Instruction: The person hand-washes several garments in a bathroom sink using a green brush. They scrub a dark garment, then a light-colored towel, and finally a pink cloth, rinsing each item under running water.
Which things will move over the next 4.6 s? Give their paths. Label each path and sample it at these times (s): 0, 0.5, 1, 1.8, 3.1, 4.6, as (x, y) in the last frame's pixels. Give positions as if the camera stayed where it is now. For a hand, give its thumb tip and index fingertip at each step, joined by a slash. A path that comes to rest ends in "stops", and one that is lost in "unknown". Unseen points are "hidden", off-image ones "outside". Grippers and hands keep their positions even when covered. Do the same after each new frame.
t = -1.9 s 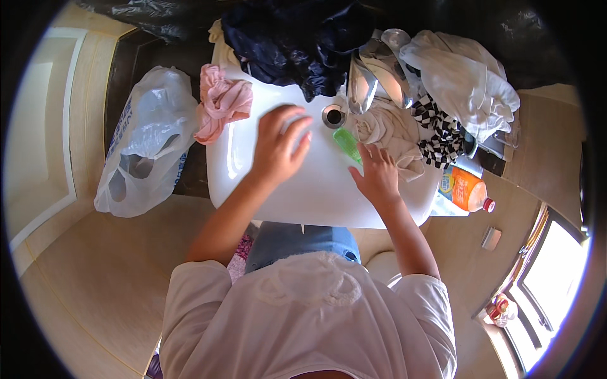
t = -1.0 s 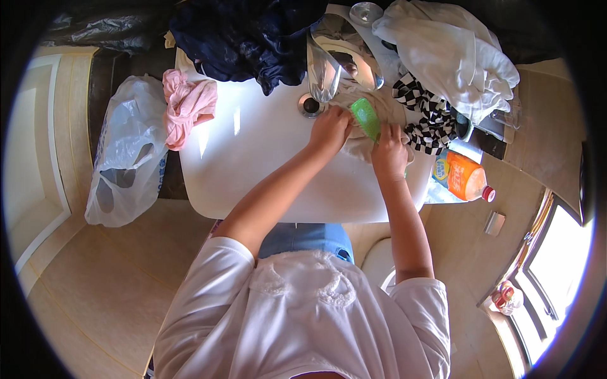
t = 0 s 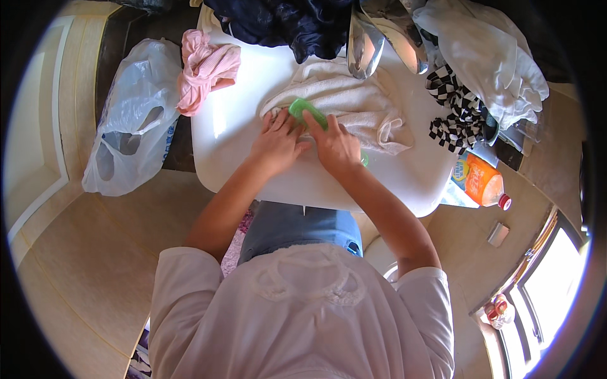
green scrub brush: (315, 118) (327, 105) (362, 88) (363, 106) (386, 99) (401, 119)
cream towel with pink stripes: (341, 102) (334, 99) (330, 106) (335, 103) (333, 98) (331, 111)
left hand: (307, 145)/(302, 122) (306, 142)/(303, 123) (304, 142)/(304, 123) (303, 144)/(302, 124) (293, 114)/(295, 104) (283, 133)/(284, 126)
right hand: (324, 133)/(312, 109) (348, 123)/(328, 103) (371, 109)/(354, 87) (373, 129)/(360, 107) (389, 117)/(397, 103) (405, 138)/(408, 129)

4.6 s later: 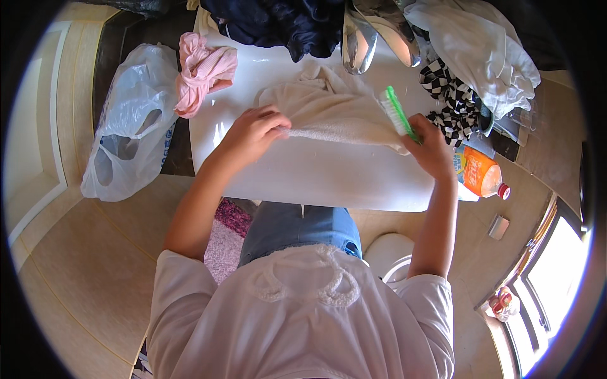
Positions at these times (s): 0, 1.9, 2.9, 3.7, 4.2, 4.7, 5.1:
green scrub brush: (398, 116) (359, 89) (320, 98) (387, 90) (378, 86) (321, 100) (320, 95)
cream towel with pink stripes: (330, 109) (335, 96) (354, 96) (343, 94) (319, 105) (315, 101) (309, 102)
left hand: (282, 132)/(284, 125) (307, 140)/(311, 115) (310, 140)/(312, 116) (327, 119)/(331, 116) (277, 128)/(283, 125) (281, 127)/(285, 124) (282, 127)/(286, 123)
right hand: (403, 135)/(406, 126) (353, 102)/(342, 82) (333, 111)/(318, 92) (381, 94)/(383, 82) (366, 94)/(363, 81) (318, 115)/(313, 105) (316, 108)/(313, 100)

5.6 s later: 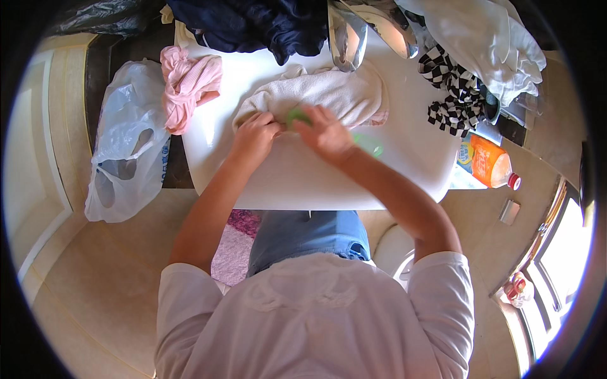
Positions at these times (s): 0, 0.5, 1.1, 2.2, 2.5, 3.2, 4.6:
green scrub brush: (303, 118) (358, 96) (347, 110) (405, 99) (400, 95) (309, 113) (361, 82)
cream towel with pink stripes: (318, 97) (313, 96) (316, 90) (342, 124) (326, 105) (338, 99) (326, 98)
left hand: (278, 132)/(284, 128) (280, 125)/(285, 123) (302, 117)/(306, 113) (289, 110)/(291, 99) (300, 128)/(308, 107) (296, 142)/(300, 122) (297, 143)/(302, 125)
right hand: (313, 124)/(304, 116) (357, 109)/(353, 99) (340, 119)/(343, 107) (395, 112)/(402, 97) (390, 100)/(397, 87) (318, 119)/(314, 107) (352, 91)/(348, 80)

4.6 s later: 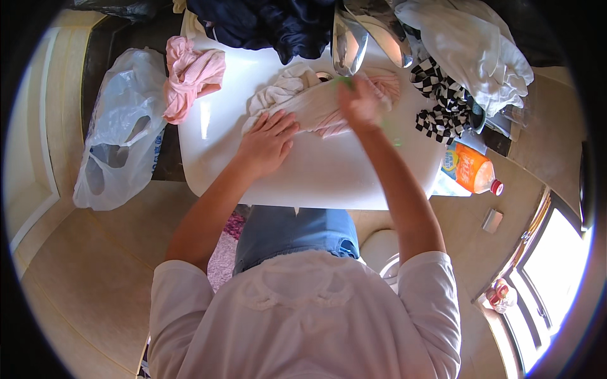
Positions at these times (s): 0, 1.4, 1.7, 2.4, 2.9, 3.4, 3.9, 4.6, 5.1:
green scrub brush: (352, 88) (396, 105) (376, 102) (313, 107) (363, 89) (371, 84) (341, 86) (374, 145) (321, 100)
cream towel with pink stripes: (318, 101) (329, 98) (314, 104) (305, 101) (307, 103) (309, 102) (308, 104) (314, 114) (310, 118)
left hand: (288, 142)/(293, 125) (304, 122)/(312, 116) (277, 138)/(285, 123) (285, 145)/(292, 128) unknown
right hand: (343, 96)/(340, 85) (386, 106)/(395, 97) (368, 105)/(372, 92) (320, 117)/(315, 107) (354, 100)/(351, 90) (357, 95)/(353, 82) (338, 92)/(341, 81) (365, 152)/(366, 137) (317, 110)/(319, 94)

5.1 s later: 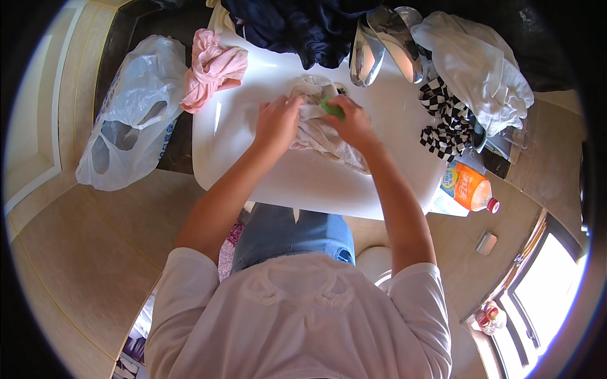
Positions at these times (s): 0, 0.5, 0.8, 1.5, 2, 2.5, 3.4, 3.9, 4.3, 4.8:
green scrub brush: (333, 109) (329, 107) (430, 133) (367, 110) (388, 98) (389, 98) (318, 115) (359, 99) (359, 110) (388, 106)
cream towel with pink stripes: (321, 125) (319, 122) (344, 121) (331, 118) (339, 116) (332, 119) (333, 109) (323, 115) (325, 115) (328, 115)
left hand: (295, 110)/(299, 101) (290, 125)/(298, 119) (281, 137)/(294, 133) (303, 149)/(314, 131) (304, 145)/(316, 133) (283, 145)/(287, 141) (303, 147)/(316, 134) (304, 147)/(318, 135) stops
right hand: (328, 118)/(332, 103) (327, 116)/(330, 100) (417, 142)/(429, 129) (361, 122)/(357, 111) (375, 109)/(371, 97) (384, 105)/(384, 93) (326, 121)/(320, 107) (354, 109)/(350, 98) (355, 123)/(353, 111) (379, 119)/(375, 106)

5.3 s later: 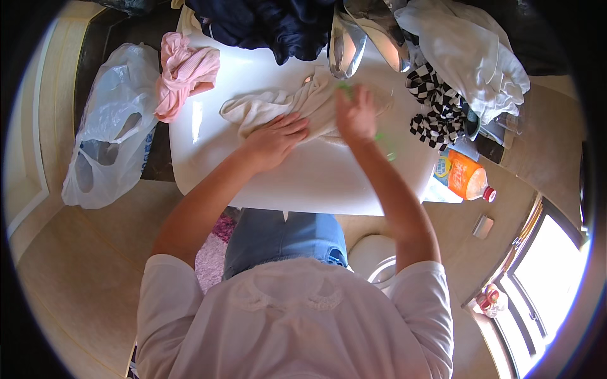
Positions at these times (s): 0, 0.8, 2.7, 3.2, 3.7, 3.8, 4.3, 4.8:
green scrub brush: (348, 95) (359, 89) (362, 83) (296, 106) (337, 116) (369, 103) (388, 119) (314, 125)
cream towel with pink stripes: (308, 107) (307, 109) (310, 115) (302, 111) (303, 111) (307, 111) (304, 108) (295, 91)
right hand: (337, 106)/(331, 92) (346, 98)/(342, 87) (346, 98)/(339, 83) (294, 121)/(281, 110) (338, 132)/(329, 119) (365, 116)/(361, 102) (380, 123)/(393, 104) (317, 138)/(317, 114)

